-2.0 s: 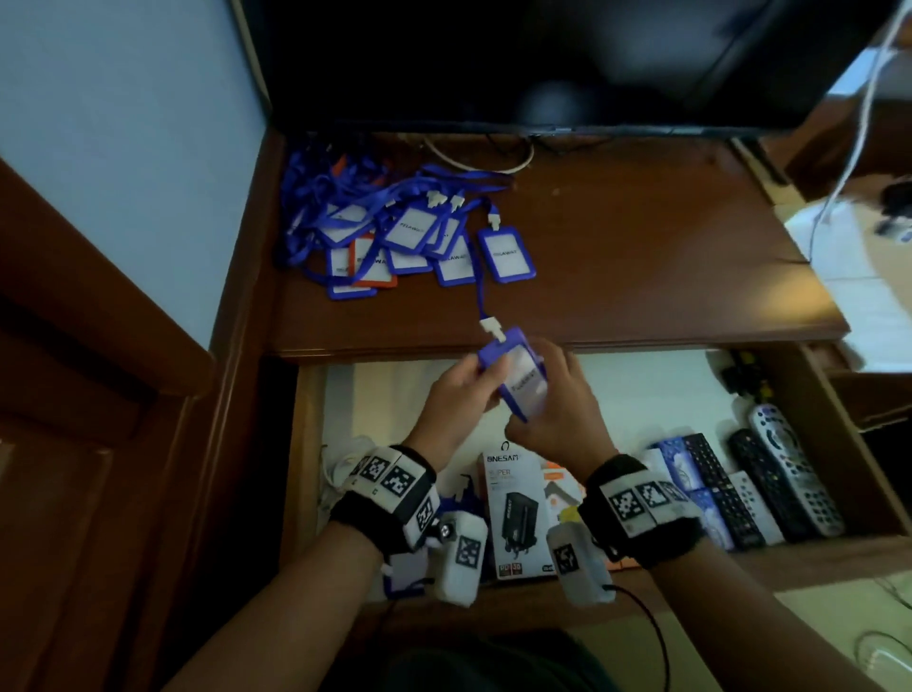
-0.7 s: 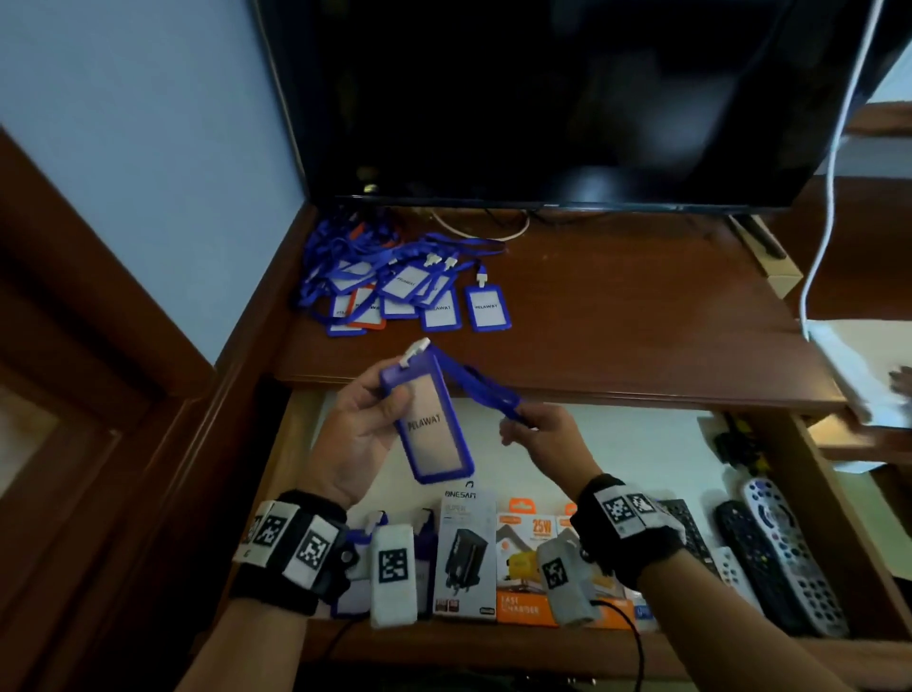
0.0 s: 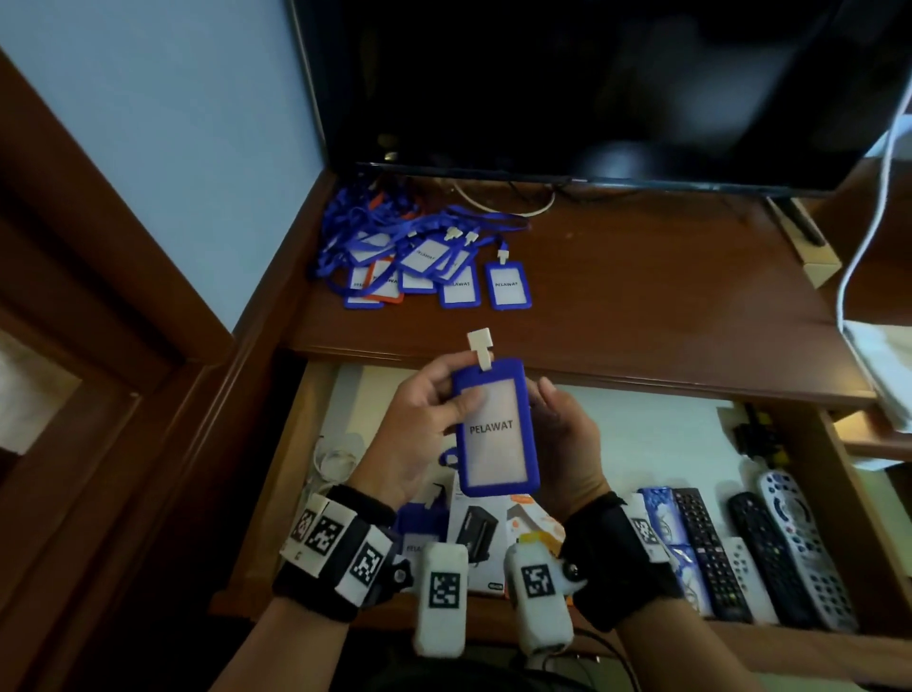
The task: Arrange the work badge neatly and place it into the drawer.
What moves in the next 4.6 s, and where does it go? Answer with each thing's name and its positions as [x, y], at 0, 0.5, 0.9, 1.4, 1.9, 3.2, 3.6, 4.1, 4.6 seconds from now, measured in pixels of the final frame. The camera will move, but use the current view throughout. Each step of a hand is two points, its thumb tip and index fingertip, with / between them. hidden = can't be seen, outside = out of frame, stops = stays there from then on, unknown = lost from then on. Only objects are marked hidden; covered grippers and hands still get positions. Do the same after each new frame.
blue work badge with lanyard: [494, 427] [477, 402] [502, 449] [503, 444] [438, 348] [473, 377] [496, 482] [505, 406] [555, 391]
left hand: [477, 393]/[481, 358] [451, 388]/[432, 362] [470, 456]/[481, 425] [468, 455]/[467, 459] [424, 373]/[424, 387] [442, 395]/[447, 402] [474, 470]/[464, 473] [477, 408]/[497, 398] [495, 410]/[504, 400]
right hand: [533, 377]/[489, 379] [495, 422]/[491, 430] [527, 451]/[520, 457] [529, 431]/[528, 454] [518, 429]/[517, 455] [477, 460]/[489, 497] [516, 425]/[523, 456] [503, 427]/[492, 445] [515, 441]/[514, 454]

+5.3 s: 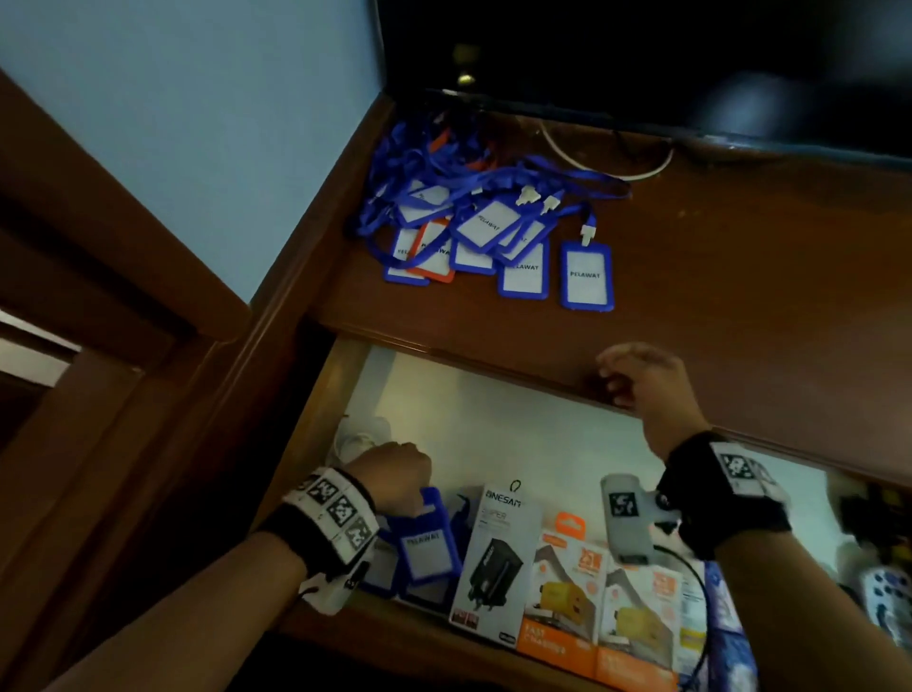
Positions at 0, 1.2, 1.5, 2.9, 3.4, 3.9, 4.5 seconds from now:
blue work badge with lanyard: [425, 539] [434, 559] stops
blue work badge with lanyard: [587, 277] [598, 361] [618, 398] [552, 457] [586, 509] [586, 359] [608, 496]
left hand: [421, 499]/[404, 501] [474, 483]/[474, 473] [527, 445]/[526, 455] [534, 434]/[534, 385] [551, 493]/[556, 478] [543, 357]/[539, 353] [577, 464]/[576, 465]
right hand: [610, 362]/[601, 362] [583, 414]/[596, 373] [636, 432]/[627, 408] [559, 473]/[547, 468] [599, 498]/[614, 524] [643, 453]/[628, 494] [631, 408]/[638, 440]

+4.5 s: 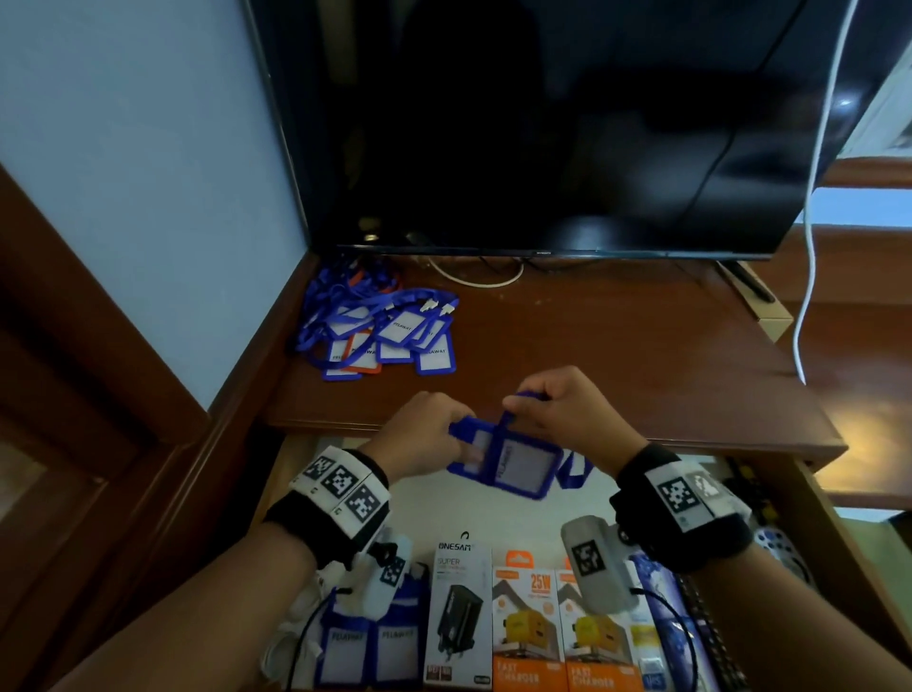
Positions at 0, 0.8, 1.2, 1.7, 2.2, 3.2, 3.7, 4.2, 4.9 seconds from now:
blue work badge with lanyard: [504, 459] [460, 378] [487, 458] [508, 420] [412, 387] [329, 614] [340, 622] stops
blue work badge with lanyard: [402, 327] [402, 327] [402, 327] [402, 327] [402, 327] [402, 337] [441, 353] [524, 400] [541, 460]
left hand: [485, 453]/[482, 449] [436, 387]/[438, 379] [470, 453]/[463, 451] [470, 425]/[478, 412] [393, 405]/[395, 393] [341, 569]/[334, 560] [344, 595]/[346, 584] [392, 525]/[384, 502] [546, 454]/[545, 422]
right hand: [505, 398]/[516, 419] [474, 429]/[486, 465] [479, 432]/[496, 453] [498, 408]/[511, 425] [417, 414]/[424, 429] [380, 357]/[401, 328] [439, 384]/[437, 360] [520, 419]/[520, 384] [597, 486]/[567, 442]

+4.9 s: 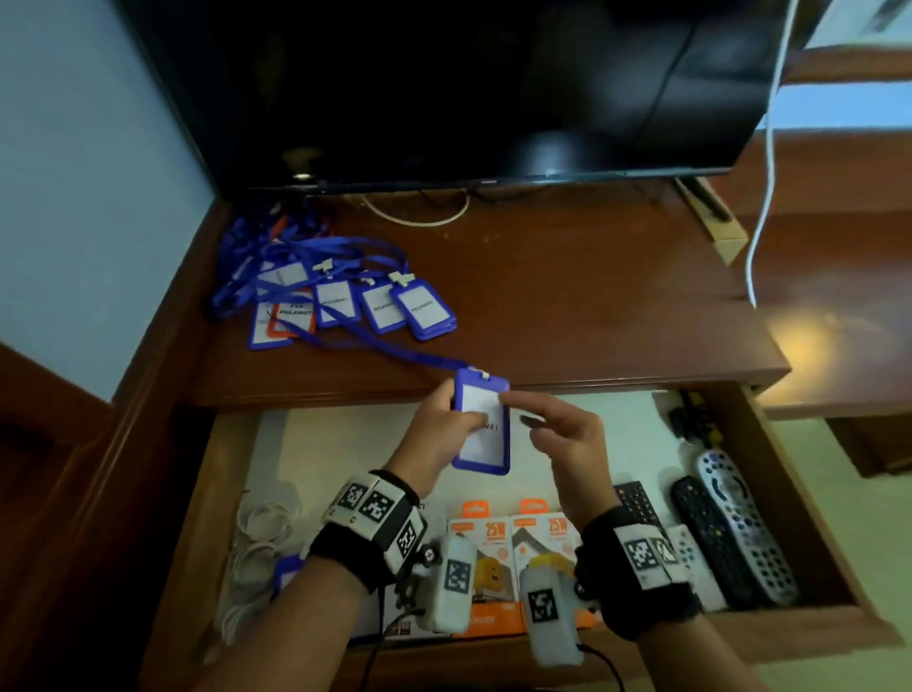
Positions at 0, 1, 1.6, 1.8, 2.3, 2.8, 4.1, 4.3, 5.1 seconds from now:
blue work badge with lanyard: [482, 422] [488, 356] [420, 434] [417, 436] [362, 329] [459, 508] [401, 560] [404, 549] [465, 434]
left hand: [488, 415]/[487, 380] [483, 355]/[474, 276] [403, 411]/[416, 391] [401, 417]/[414, 405] [344, 336]/[346, 339] [439, 484]/[435, 482] [390, 531]/[368, 539] [382, 509]/[384, 511] [428, 431]/[442, 423]
right hand: [538, 446]/[507, 403] [497, 354]/[480, 343] [429, 398]/[431, 407] [423, 394]/[432, 412] [468, 399]/[477, 435] [475, 408]/[474, 432] [402, 471]/[415, 504] [409, 461]/[416, 492] [446, 442]/[447, 458]

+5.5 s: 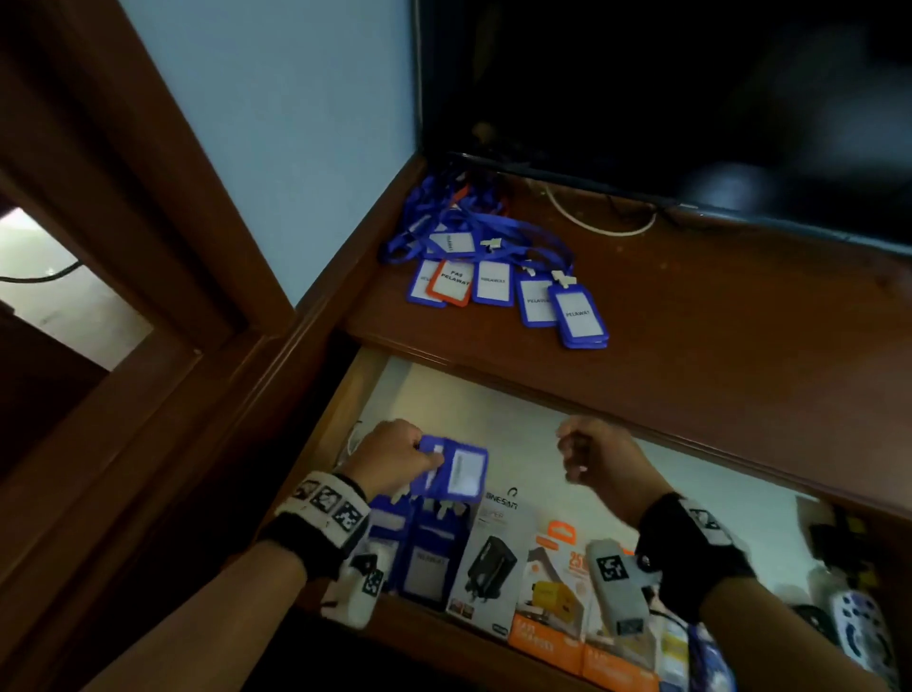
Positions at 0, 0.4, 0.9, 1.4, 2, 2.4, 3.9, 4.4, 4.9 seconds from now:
blue work badge with lanyard: [449, 469] [414, 539] [432, 526] [433, 537] [434, 549] stops
blue work badge with lanyard: [579, 314] [574, 313] [582, 346] [588, 409] [750, 502] [790, 554] [611, 505] [601, 473] [595, 506]
left hand: [442, 453]/[426, 465] [425, 507]/[417, 506] [445, 529]/[456, 497] [550, 409]/[545, 407] [502, 303]/[513, 298] [555, 357]/[556, 338] [611, 449]/[616, 433] [573, 435]/[553, 407] [564, 499]/[561, 490]
right hand: [569, 425]/[564, 435] [567, 345]/[597, 321] [568, 367]/[588, 362] [569, 431]/[610, 413] [725, 525]/[744, 505] [770, 553]/[790, 547] [655, 491]/[606, 481] [629, 501]/[617, 503] [637, 524]/[621, 521]

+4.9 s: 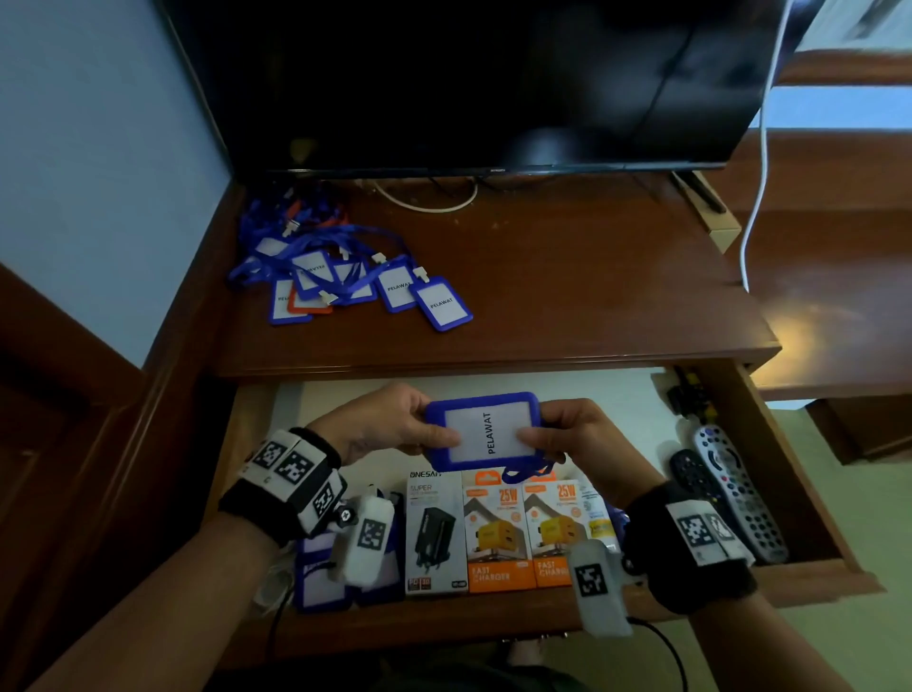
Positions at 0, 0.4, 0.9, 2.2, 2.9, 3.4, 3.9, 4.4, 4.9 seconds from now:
blue work badge with lanyard: [484, 431] [441, 385] [457, 449] [395, 344] [460, 500] [476, 455] [497, 439] [382, 479] [314, 545]
left hand: [459, 436]/[457, 432] [413, 388]/[417, 388] [449, 445]/[437, 450] [371, 357]/[378, 354] [435, 488]/[425, 489] [444, 451]/[454, 439] [465, 442]/[477, 429] [358, 491]/[357, 502] [290, 513]/[286, 523]
right hand: [522, 431]/[511, 435] [522, 428]/[515, 452] [479, 411]/[458, 424] [482, 444]/[480, 470] [471, 409]/[473, 444] [461, 441]/[464, 458] [501, 440]/[501, 454] [507, 415]/[508, 428] [424, 345]/[436, 301]

